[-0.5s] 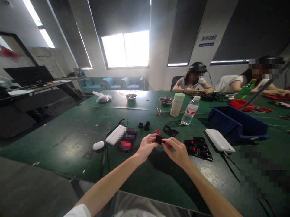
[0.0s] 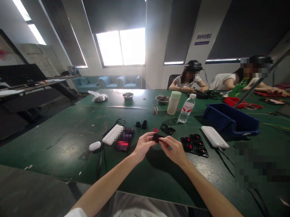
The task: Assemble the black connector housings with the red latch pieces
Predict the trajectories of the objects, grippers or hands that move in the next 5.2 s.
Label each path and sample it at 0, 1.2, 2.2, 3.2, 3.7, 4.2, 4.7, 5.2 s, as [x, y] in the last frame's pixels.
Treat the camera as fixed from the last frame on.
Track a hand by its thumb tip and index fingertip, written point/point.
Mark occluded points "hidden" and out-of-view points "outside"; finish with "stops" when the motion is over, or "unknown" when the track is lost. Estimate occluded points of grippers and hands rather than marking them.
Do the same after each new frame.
black connector housing with red latch: [156, 138] [157, 142] [156, 140] [157, 141] [165, 136] [181, 128] [186, 133] [186, 134]
left hand: [158, 143]/[156, 133] [157, 137]/[155, 140] [157, 139]/[154, 138] [155, 136]/[155, 141] [152, 137]/[153, 138] [154, 141]/[154, 142] stops
right hand: [161, 142]/[158, 140] [158, 141]/[158, 139] [159, 143]/[157, 135] [158, 144]/[156, 139] [164, 138]/[163, 133] [179, 128]/[179, 125] [184, 132]/[184, 130] [184, 133]/[183, 132]

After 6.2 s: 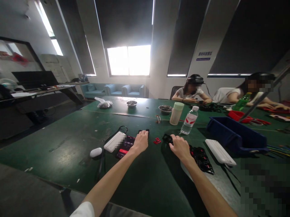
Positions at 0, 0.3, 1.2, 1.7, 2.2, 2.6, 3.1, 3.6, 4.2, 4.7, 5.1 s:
black connector body: [146, 134] [146, 133] [148, 150] [149, 150] [149, 149] [149, 147] [155, 150] [156, 151] [158, 152] stops
black rectangular connector frame: [169, 140] [166, 147] [166, 154] [160, 155] [160, 156] [163, 152] [161, 152] stops
left hand: [145, 139]/[148, 134] [146, 137]/[148, 136] [150, 155]/[150, 142] [150, 152]/[150, 149] [149, 152]/[152, 148] [150, 151]/[151, 145] [153, 156]/[156, 148] [157, 158]/[158, 149] [157, 158]/[159, 149] [157, 159]/[160, 148] [157, 153]/[159, 145]
right hand: [171, 142]/[171, 138] [168, 150]/[166, 144] [169, 153]/[167, 146] [165, 157]/[164, 151] [164, 158]/[161, 152] [165, 155]/[165, 150] [163, 155]/[163, 148] stops

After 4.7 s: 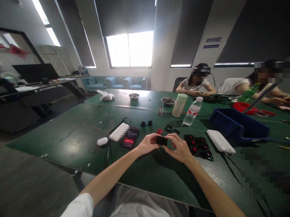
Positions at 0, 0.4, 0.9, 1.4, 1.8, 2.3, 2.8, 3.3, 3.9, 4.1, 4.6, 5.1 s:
left hand: [160, 147]/[162, 138] [160, 142]/[161, 135] [159, 140]/[160, 135] [160, 137]/[160, 136] [160, 137]/[160, 136] [160, 138]/[159, 138] [160, 139]/[159, 138] [160, 139]/[159, 139] [160, 139]/[159, 138] [160, 139]/[159, 138] [159, 139]/[158, 138] [157, 136]/[156, 136]
right hand: [165, 145]/[164, 139] [165, 145]/[165, 138] [165, 139]/[163, 135] [165, 139]/[163, 138] [165, 139]/[163, 138] [164, 139]/[163, 139] [165, 139]/[163, 139] [165, 139]/[163, 139] [165, 139]/[163, 139] [165, 139]/[163, 139] [164, 139]/[163, 139] [170, 131]/[167, 132]

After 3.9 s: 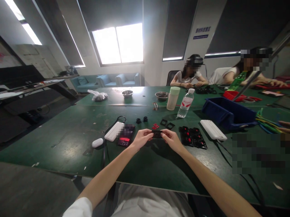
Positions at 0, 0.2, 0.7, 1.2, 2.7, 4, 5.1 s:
small red latch piece: [156, 126] [156, 126] [156, 126] [156, 126] [161, 123] [161, 129] [158, 133]
right hand: [160, 133]/[159, 134] [160, 133]/[159, 134] [159, 133]/[159, 134] [165, 125]/[162, 127] [161, 119]/[160, 120] [162, 132]/[163, 130] [160, 134]/[159, 134]

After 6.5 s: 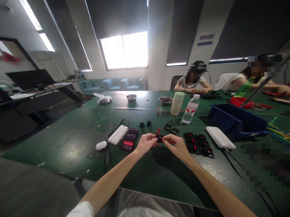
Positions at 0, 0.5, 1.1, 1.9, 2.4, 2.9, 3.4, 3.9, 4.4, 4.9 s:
black connector body: [159, 139] [159, 140] [159, 139] [159, 139] [164, 137] [198, 126] [201, 130] [200, 132] stops
black rectangular connector frame: [159, 138] [160, 138] [159, 138] [160, 138] [165, 137] [198, 126] [201, 130] [200, 132] stops
small red latch piece: hidden hidden [161, 140] [165, 139] [167, 137] [199, 125] [203, 129] [200, 131] hidden hidden
left hand: [159, 138]/[157, 137] [160, 138]/[158, 138] [160, 138]/[157, 138] [161, 139]/[157, 139] [159, 137]/[157, 138] [160, 148]/[160, 142] stops
right hand: [163, 140]/[162, 140] [162, 140]/[163, 138] [162, 140]/[160, 137] [160, 142]/[159, 137] [166, 139]/[163, 133] [196, 127]/[194, 123] [199, 130]/[198, 128] [197, 131]/[196, 131] [196, 131]/[196, 132] [197, 128]/[199, 126]

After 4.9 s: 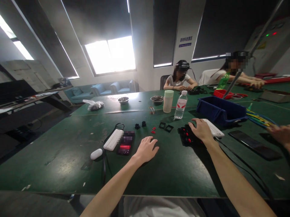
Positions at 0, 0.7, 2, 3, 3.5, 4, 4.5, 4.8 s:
black connector body: [144, 124] [144, 124] [148, 122] [155, 137] [155, 139] [155, 142] [154, 144] [155, 145]
left hand: [158, 148]/[158, 142] [158, 148]/[157, 141] [153, 140]/[153, 136] [155, 141]/[155, 136] [156, 143]/[156, 138] [156, 146]/[156, 142] stops
right hand: [189, 123]/[190, 121] [145, 127]/[142, 122] [150, 125]/[149, 121] [158, 139]/[154, 134] [158, 141]/[154, 135] [156, 134]/[153, 133] [158, 131]/[156, 128] [162, 130]/[161, 129]

